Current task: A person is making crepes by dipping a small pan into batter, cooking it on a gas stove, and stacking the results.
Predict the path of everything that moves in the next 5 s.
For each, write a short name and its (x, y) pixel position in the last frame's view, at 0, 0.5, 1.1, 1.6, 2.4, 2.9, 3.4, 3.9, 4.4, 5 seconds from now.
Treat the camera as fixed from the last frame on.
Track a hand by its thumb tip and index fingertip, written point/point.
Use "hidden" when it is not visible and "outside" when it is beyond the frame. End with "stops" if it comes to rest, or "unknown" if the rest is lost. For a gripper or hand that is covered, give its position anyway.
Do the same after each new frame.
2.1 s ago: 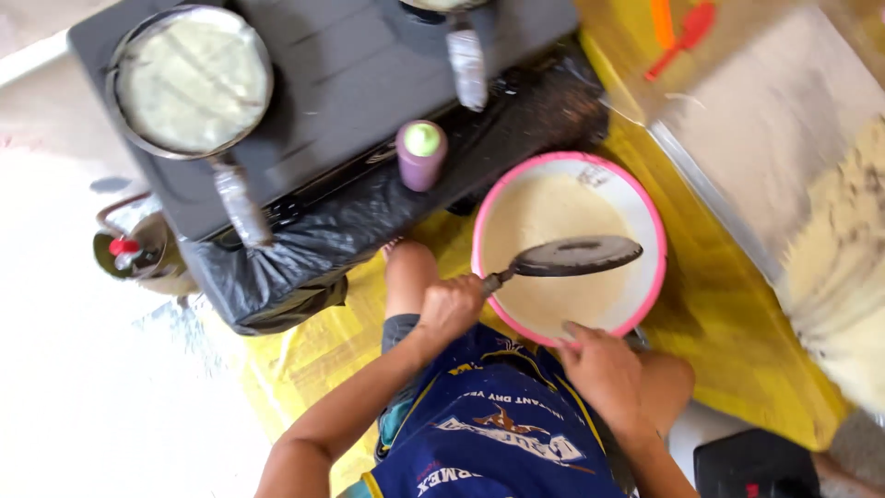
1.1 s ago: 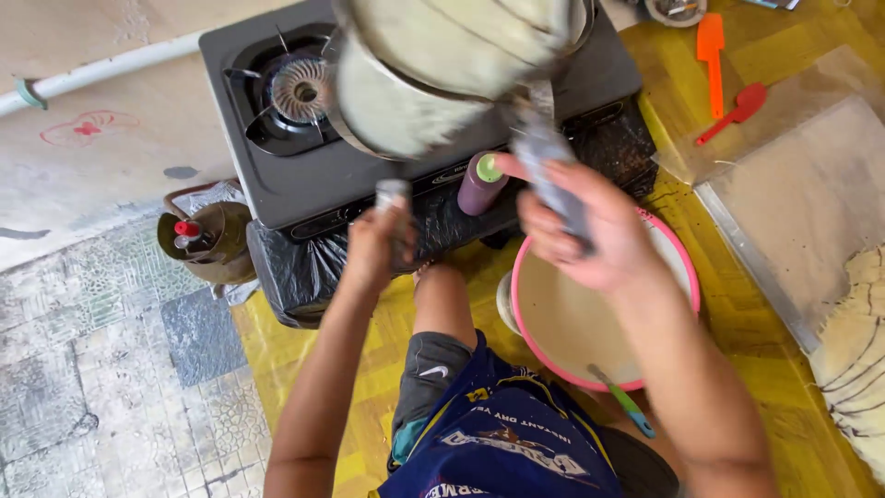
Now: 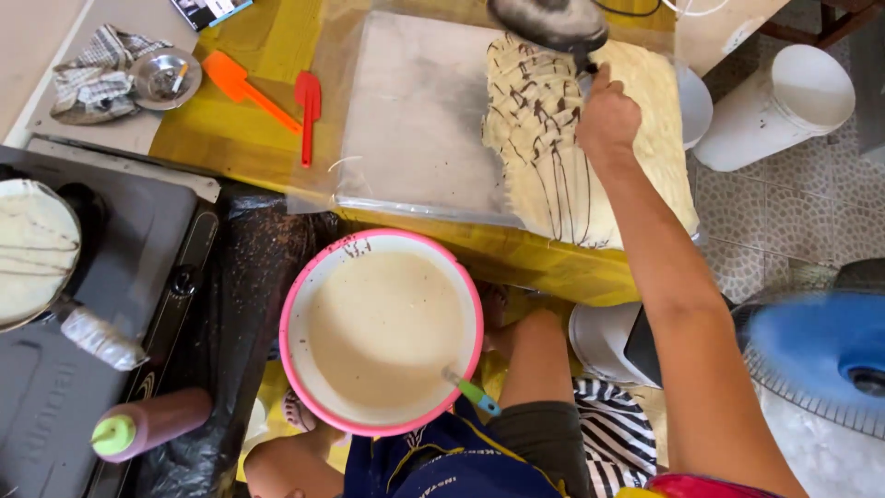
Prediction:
small black frying pan with wrapped handle: (548, 19) (547, 30) (444, 37) (73, 409) (172, 466) (360, 369) (200, 410) outside (331, 347) (349, 317)
purple squeeze bottle with green cap: (155, 422) (155, 422) (155, 422) (207, 405) (290, 377) (447, 376) (320, 317) (161, 386) stops
ladle with green handle: (467, 389) (467, 389) (467, 389) (467, 389) (467, 389) (467, 389) (467, 389) (464, 358) (460, 329) (447, 338)
chocolate-striped crepe: (472, 170) (547, 116) (543, 140) stops
left hand: (349, 430)/(359, 401) (297, 471)/(334, 475) (390, 456)/(406, 464) (327, 471)/(303, 442) outside (393, 457)/(398, 475) outside outside (359, 443)/(360, 481) (347, 396)/(349, 418)
right hand: (599, 107)/(611, 62) (602, 87)/(605, 51) (549, 43)/(538, 1) (313, 415)/(299, 464) (281, 400)/(279, 323) (450, 400)/(441, 345) (323, 344)/(307, 276) (254, 410)/(238, 339) (486, 310)/(488, 312) (517, 330)/(500, 309)

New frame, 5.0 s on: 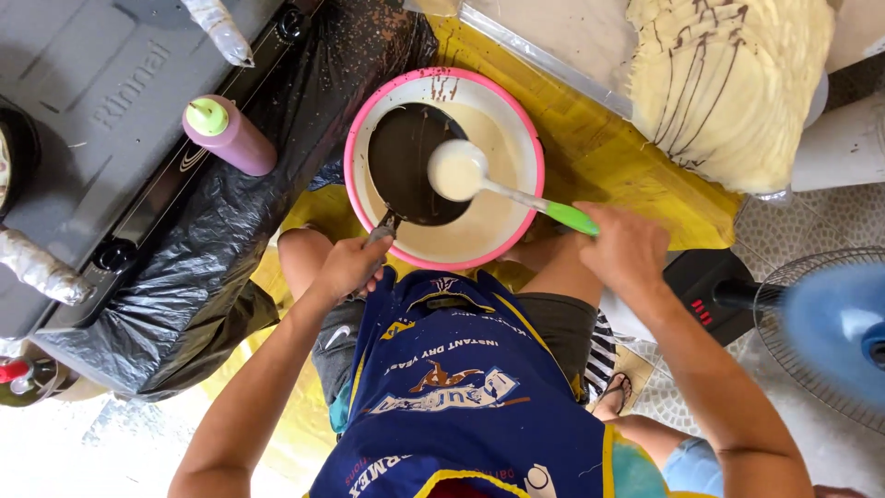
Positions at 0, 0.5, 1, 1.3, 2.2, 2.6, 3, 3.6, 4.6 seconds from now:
small black frying pan with wrapped handle: (420, 163) (386, 148) (403, 117) (450, 174) (427, 164) (454, 179) (439, 183) (403, 187) outside
ladle with green handle: (532, 202) (512, 162) (509, 193) (501, 187) (549, 188) (512, 245) (500, 252) (510, 269) (510, 269)
left hand: (389, 239)/(382, 263) (364, 232)/(372, 260) (413, 233)/(421, 251) (417, 228)/(417, 256) (392, 254)/(369, 260) (385, 251)/(352, 264) (368, 254)/(363, 263) (370, 254)/(355, 267) outside/(239, 19)
right hand: (585, 232)/(575, 208) (565, 201)/(556, 169) (575, 228)/(556, 201) (544, 230)/(544, 202) (571, 228)/(581, 209) (534, 266)/(530, 247) (515, 271)/(514, 258) (358, 127)/(354, 105) (621, 108)/(582, 91)

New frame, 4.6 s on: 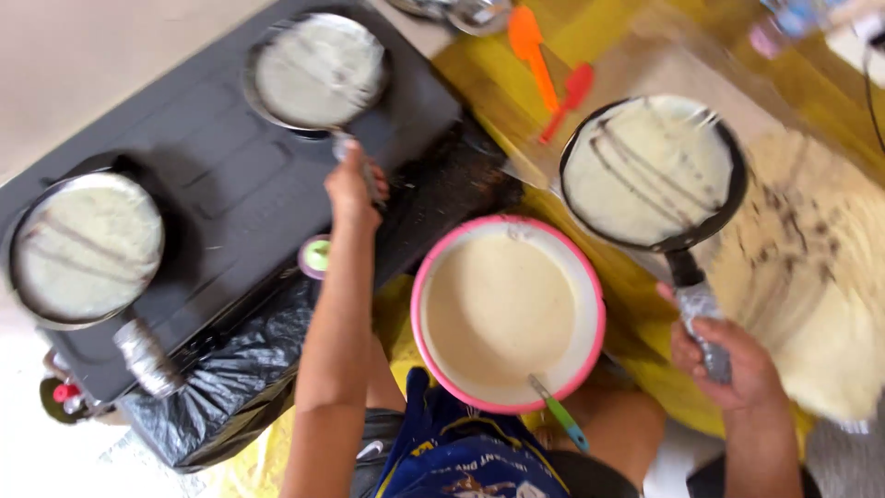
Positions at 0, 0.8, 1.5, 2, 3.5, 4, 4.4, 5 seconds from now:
small black frying pan with wrapped handle: (318, 72) (309, 118) stops
small black frying pan with wrapped handle: (653, 173) (812, 193) (727, 109) (228, 299) (447, 331) (192, 350) (435, 323) (477, 319)
purple squeeze bottle with green cap: (318, 259) (318, 259) (318, 259) (318, 259) (574, 363) (327, 259) (337, 267) (337, 267)
ladle with green handle: (556, 408) (556, 408) (556, 408) (556, 408) (556, 408) (549, 394) (545, 385) (620, 394)
chocolate-striped crepe: (650, 170) (743, 258) (781, 268) stops
left hand: (349, 144)/(368, 160) (422, 402)/(447, 416) (499, 397)/(502, 382) (364, 427)/(356, 416) (418, 448)/(417, 462) outside/(293, 474) (415, 433)/(393, 459) (430, 379)/(392, 390)
right hand: (701, 328)/(662, 293) (830, 267)/(844, 255) (756, 247)/(778, 221) (370, 379)/(387, 360) (552, 346)/(597, 297) (321, 284)/(359, 219) (561, 398)/(568, 405) (655, 411)/(658, 389)

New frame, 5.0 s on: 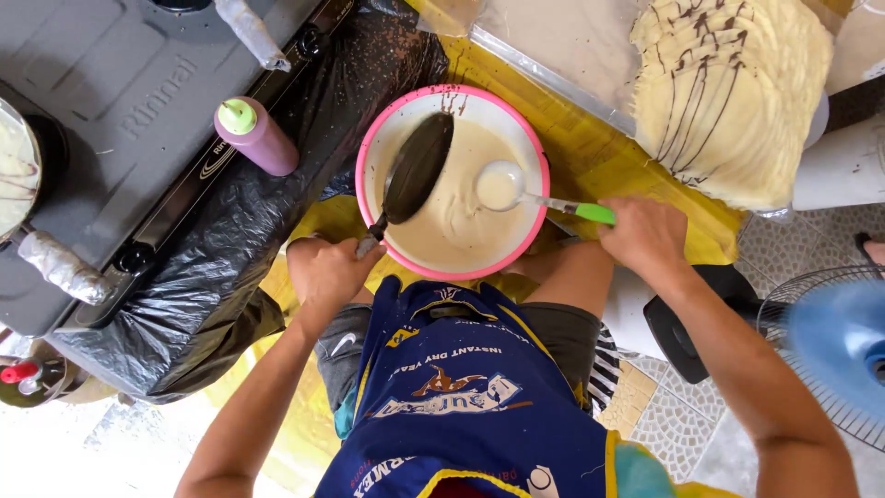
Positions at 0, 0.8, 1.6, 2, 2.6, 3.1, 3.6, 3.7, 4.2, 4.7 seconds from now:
small black frying pan with wrapped handle: (11, 169) (11, 169) (11, 169) (11, 169) (11, 169) (11, 169) (11, 169) (11, 169) outside outside
small black frying pan with wrapped handle: (418, 167) (404, 150) (464, 181) (477, 171) (442, 167) (450, 183) (437, 181) (428, 181) (414, 184) outside
ladle with green handle: (564, 206) (521, 152) (525, 189) (560, 189) (564, 178) (515, 257) (512, 257) (513, 258) (518, 267) (524, 277)
chocolate-striped crepe: (11, 169) (11, 169) (11, 169) (11, 169) (11, 169) (11, 169) (11, 169) (11, 169) (11, 169) outside
left hand: (382, 237)/(348, 259) (373, 242)/(391, 268) (427, 234)/(420, 260) (425, 264)/(423, 286) (403, 262)/(393, 280) (375, 261)/(368, 261) (390, 257)/(381, 260) (390, 257)/(382, 259) (391, 249)/(383, 259) (96, 186)/(142, 197)
right hand: (603, 226)/(605, 208) (578, 193)/(565, 165) (559, 231)/(561, 200) (590, 235)/(597, 205) (589, 222)/(599, 196) (533, 277)/(526, 266) (515, 272)/(524, 254) (473, 263)/(477, 253) (18, 219)/(63, 245) (238, 76)/(190, 95)

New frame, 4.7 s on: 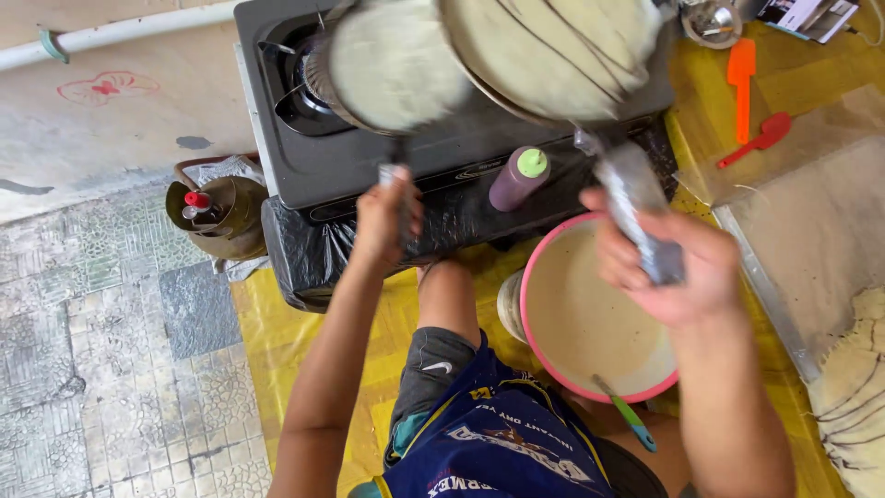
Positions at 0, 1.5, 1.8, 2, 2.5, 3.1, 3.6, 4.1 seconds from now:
small black frying pan with wrapped handle: (550, 35) outside outside outside (665, 174) (588, 200) (591, 184) (394, 174)
small black frying pan with wrapped handle: (391, 65) hidden hidden hidden hidden hidden (279, 111) (279, 111)
purple squeeze bottle with green cap: (517, 180) (517, 180) (517, 180) (517, 180) (517, 180) (517, 180) (517, 180) (525, 198)
chocolate-striped crepe: (550, 35) outside outside outside outside outside (882, 411) (882, 411)
right hand: (648, 220)/(592, 203) outside outside outside (716, 340)/(659, 355) outside (849, 320)/(861, 327) (494, 210)/(523, 190)

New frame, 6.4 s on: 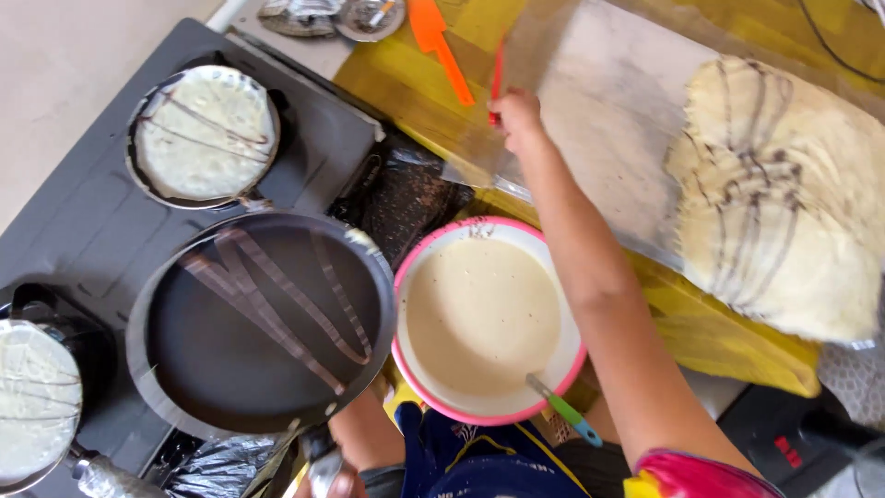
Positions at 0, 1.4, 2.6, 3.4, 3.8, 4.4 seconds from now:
small black frying pan with wrapped handle: (263, 321) (582, 326) (433, 322) (470, 302) (450, 305) (499, 293)
ladle with green handle: (561, 407) (561, 407) (564, 341) (580, 381) (577, 372) (568, 414)
red spatula: (496, 83) (706, 385) hidden hidden hidden hidden
left hand: (354, 454)/(359, 471) (511, 470)/(510, 475) (431, 427)/(418, 462) (442, 375)/(439, 397) (425, 396)/(442, 418) (463, 366)/(473, 392)
right hand: (491, 101)/(509, 86) (686, 413)/(692, 392) (583, 331)/(582, 329) (639, 380)/(622, 358) (633, 367)/(620, 345) (625, 400)/(605, 380)

